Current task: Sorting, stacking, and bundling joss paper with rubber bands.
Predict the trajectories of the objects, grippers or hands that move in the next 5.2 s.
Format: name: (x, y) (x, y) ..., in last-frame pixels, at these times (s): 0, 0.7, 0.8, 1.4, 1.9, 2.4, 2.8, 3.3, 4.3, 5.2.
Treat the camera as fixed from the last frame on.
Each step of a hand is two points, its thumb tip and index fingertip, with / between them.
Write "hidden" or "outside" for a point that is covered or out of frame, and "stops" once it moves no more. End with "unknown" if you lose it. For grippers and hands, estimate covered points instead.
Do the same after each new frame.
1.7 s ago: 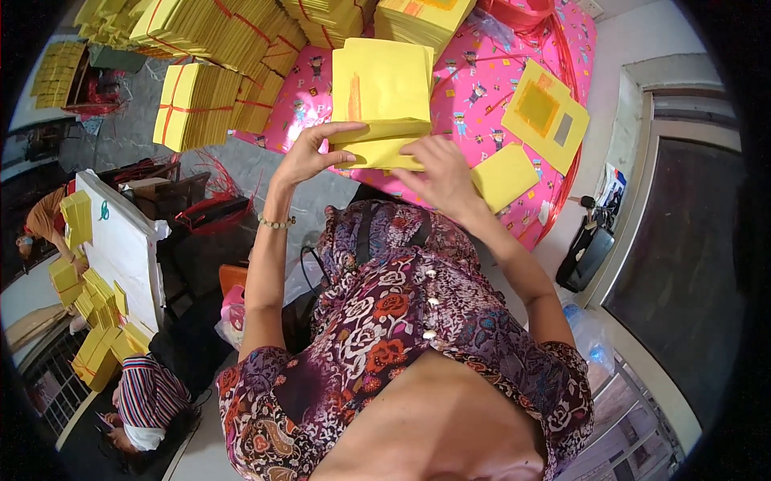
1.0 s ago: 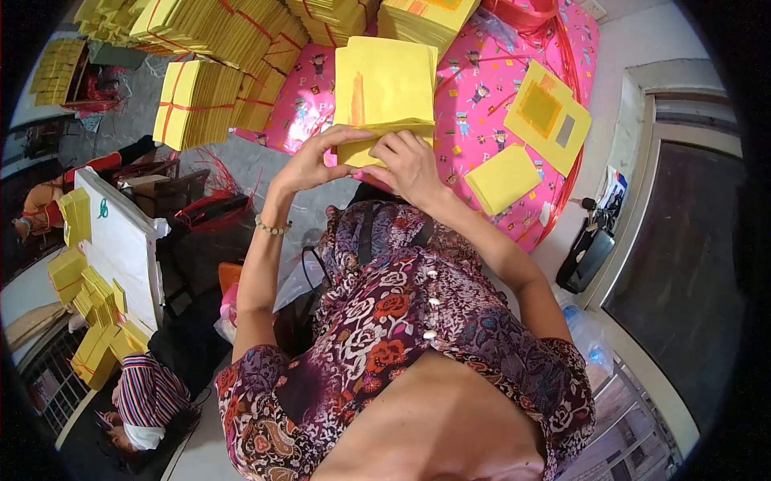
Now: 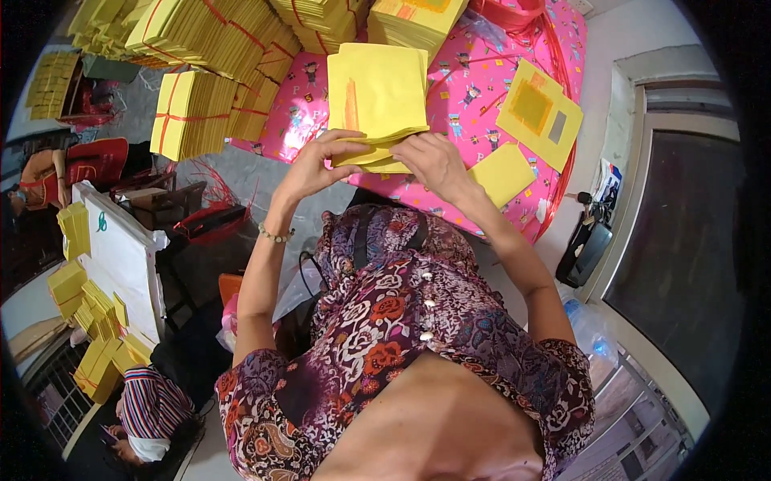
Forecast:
sheaf of yellow joss paper: (378, 99) (378, 99) (378, 98) (376, 98) (375, 98) (376, 98) (374, 89) (378, 94) (371, 98) (403, 126)
left hand: (357, 166)/(368, 150) (357, 168)/(359, 149) (358, 172)/(360, 149) (355, 175)/(358, 148) (353, 163)/(356, 149) (359, 171)/(358, 157) (362, 148)/(371, 124) (319, 131)/(315, 118) (322, 129)/(309, 118) (387, 128)/(390, 104)
right hand: (403, 163)/(399, 151) (413, 157)/(412, 155) (411, 155)/(409, 153) (410, 158)/(409, 155) (419, 162)/(435, 137) (411, 148)/(411, 138) (406, 142)/(406, 119) (445, 78)/(446, 50) (443, 85)/(429, 74) (403, 111)/(385, 109)

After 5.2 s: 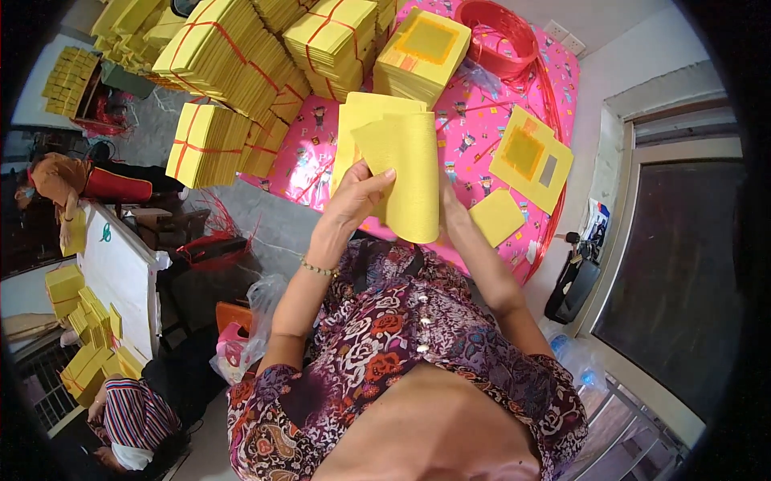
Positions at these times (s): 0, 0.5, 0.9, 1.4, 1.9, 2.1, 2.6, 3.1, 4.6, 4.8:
sheaf of yellow joss paper: (406, 171) (403, 166) (412, 180) (415, 179) (424, 180) (426, 183) (438, 187) (451, 180) (456, 199) (455, 201)
left hand: (392, 172)/(395, 150) (392, 169)/(384, 146) (392, 155)/(389, 139) (389, 139)/(387, 128) (406, 166)/(403, 145) (409, 166)/(406, 146) (427, 164)/(425, 151) (444, 154)/(444, 150) (438, 181)/(438, 172) (448, 175)/(450, 163)
right hand: (407, 158)/(391, 155) (434, 155)/(426, 139) (421, 183)/(427, 151) (430, 175)/(427, 152) unknown

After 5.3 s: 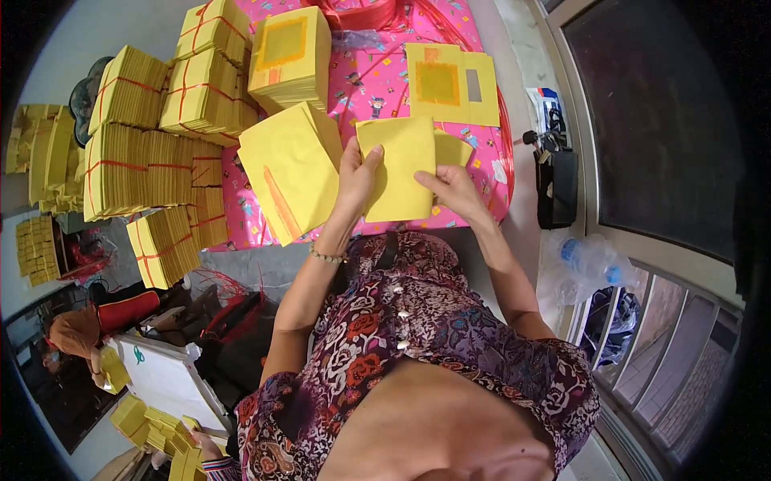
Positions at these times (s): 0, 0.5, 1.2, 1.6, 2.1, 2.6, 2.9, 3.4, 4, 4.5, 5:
sheaf of yellow joss paper: (398, 167) (405, 158) (431, 194) (432, 169) (438, 167) (434, 169) (427, 168) (428, 170) (430, 168) (428, 168) (400, 174)
left hand: (381, 147)/(381, 133) (382, 143)/(381, 134) (415, 178)/(413, 171) (420, 162)/(410, 153) (423, 166)/(412, 159) (426, 170)/(411, 155) (418, 187)/(407, 161) (427, 208)/(427, 173) (427, 209)/(439, 180) (432, 211)/(433, 167) (393, 219)/(394, 198)
right hand: (419, 175)/(412, 180) (422, 199)/(418, 197) (448, 183)/(443, 182) (450, 163)/(454, 164) (451, 162)/(460, 153) (432, 163)/(427, 140) (431, 163)/(429, 141) (434, 158)/(431, 135) (433, 155)/(434, 131) (433, 155)/(443, 131) (398, 156)/(395, 136)

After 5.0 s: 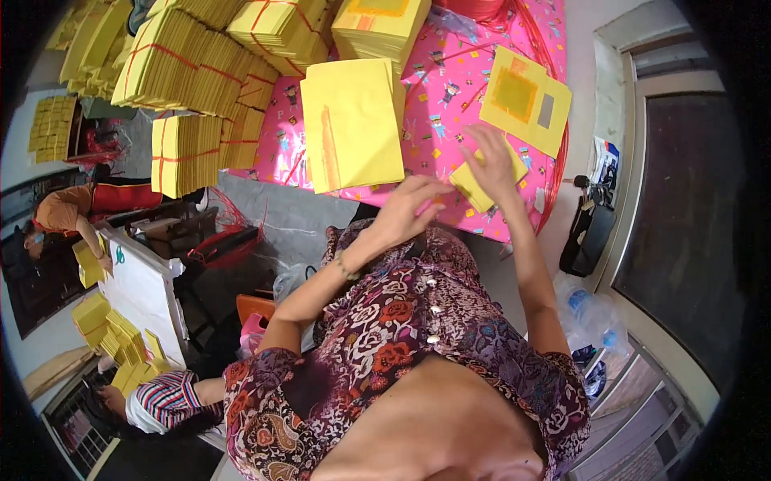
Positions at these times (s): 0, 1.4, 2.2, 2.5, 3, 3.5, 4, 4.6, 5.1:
sheaf of yellow joss paper: (353, 124) (354, 118) (355, 116) (358, 116) (358, 111) (349, 105) (397, 127) (393, 130) (403, 135)
left hand: (438, 208)/(448, 188) (342, 171)/(324, 157) (320, 166)/(321, 162) (331, 174)/(326, 162) (361, 171)/(368, 144) (331, 111)/(338, 96) (367, 130)/(369, 108) (365, 124)/(358, 104) (368, 138)/(368, 114)
right hand: (463, 150)/(468, 129) (378, 160)/(381, 156) (391, 160)/(389, 154) (396, 156)/(391, 151) (395, 150)/(388, 142) (393, 99)/(389, 63) (402, 154)/(391, 107) (402, 132)/(398, 106) (403, 161)/(401, 122)

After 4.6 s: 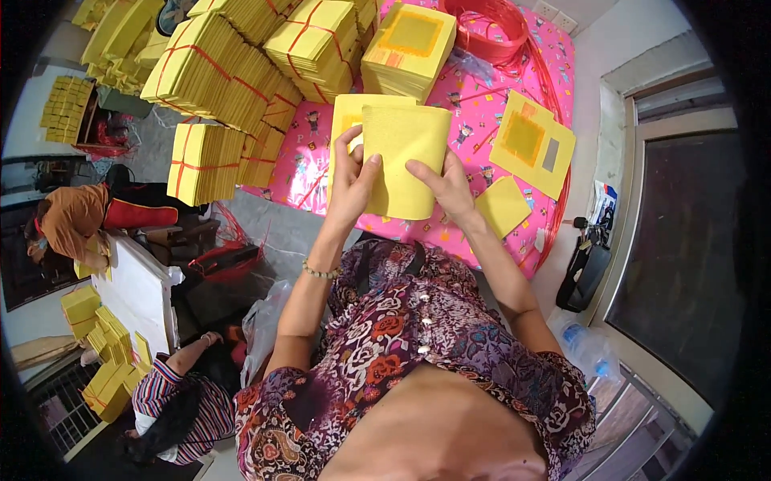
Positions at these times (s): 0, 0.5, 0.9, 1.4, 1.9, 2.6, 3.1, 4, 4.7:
sheaf of yellow joss paper: (402, 161) (412, 166) (417, 193) (405, 161) (404, 158) (409, 164) (417, 174) (412, 172) (409, 186)
left hand: (377, 153)/(373, 135) (379, 167)/(381, 145) (388, 179)/(394, 164) (383, 155)/(386, 137) (387, 148)/(390, 138) (390, 158)/(386, 142) (398, 169)/(391, 148) (395, 161)/(393, 145) (394, 175)/(389, 154)
right hand: (410, 163)/(409, 140) (410, 190)/(411, 154) (410, 207)/(411, 166) (410, 162)/(415, 136) (412, 146)/(406, 139) (420, 157)/(417, 141) (432, 174)/(427, 156) (427, 160)/(422, 149) (433, 153)/(425, 148)

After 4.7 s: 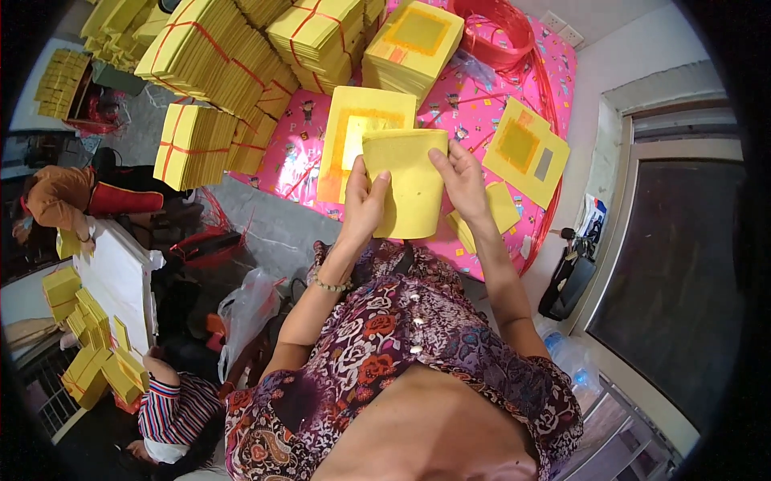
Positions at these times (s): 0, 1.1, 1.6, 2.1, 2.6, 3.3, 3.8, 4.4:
sheaf of yellow joss paper: (404, 183) (372, 169) (414, 179) (442, 189) (444, 204) (464, 216) (463, 212) (470, 213)
left hand: (389, 171)/(386, 150) (353, 167)/(355, 157) (400, 165)/(400, 148) (437, 176)/(440, 165) (440, 189)/(444, 180) (446, 210)/(446, 199) (445, 206)/(443, 199) (446, 210)/(444, 191)
right hand: (431, 152)/(423, 146) (409, 170)/(399, 139) (435, 182)/(431, 170) (451, 214)/(446, 211) (453, 233)/(447, 228) (482, 222)/(480, 228) (485, 216)/(483, 224) (478, 221)/(506, 214)

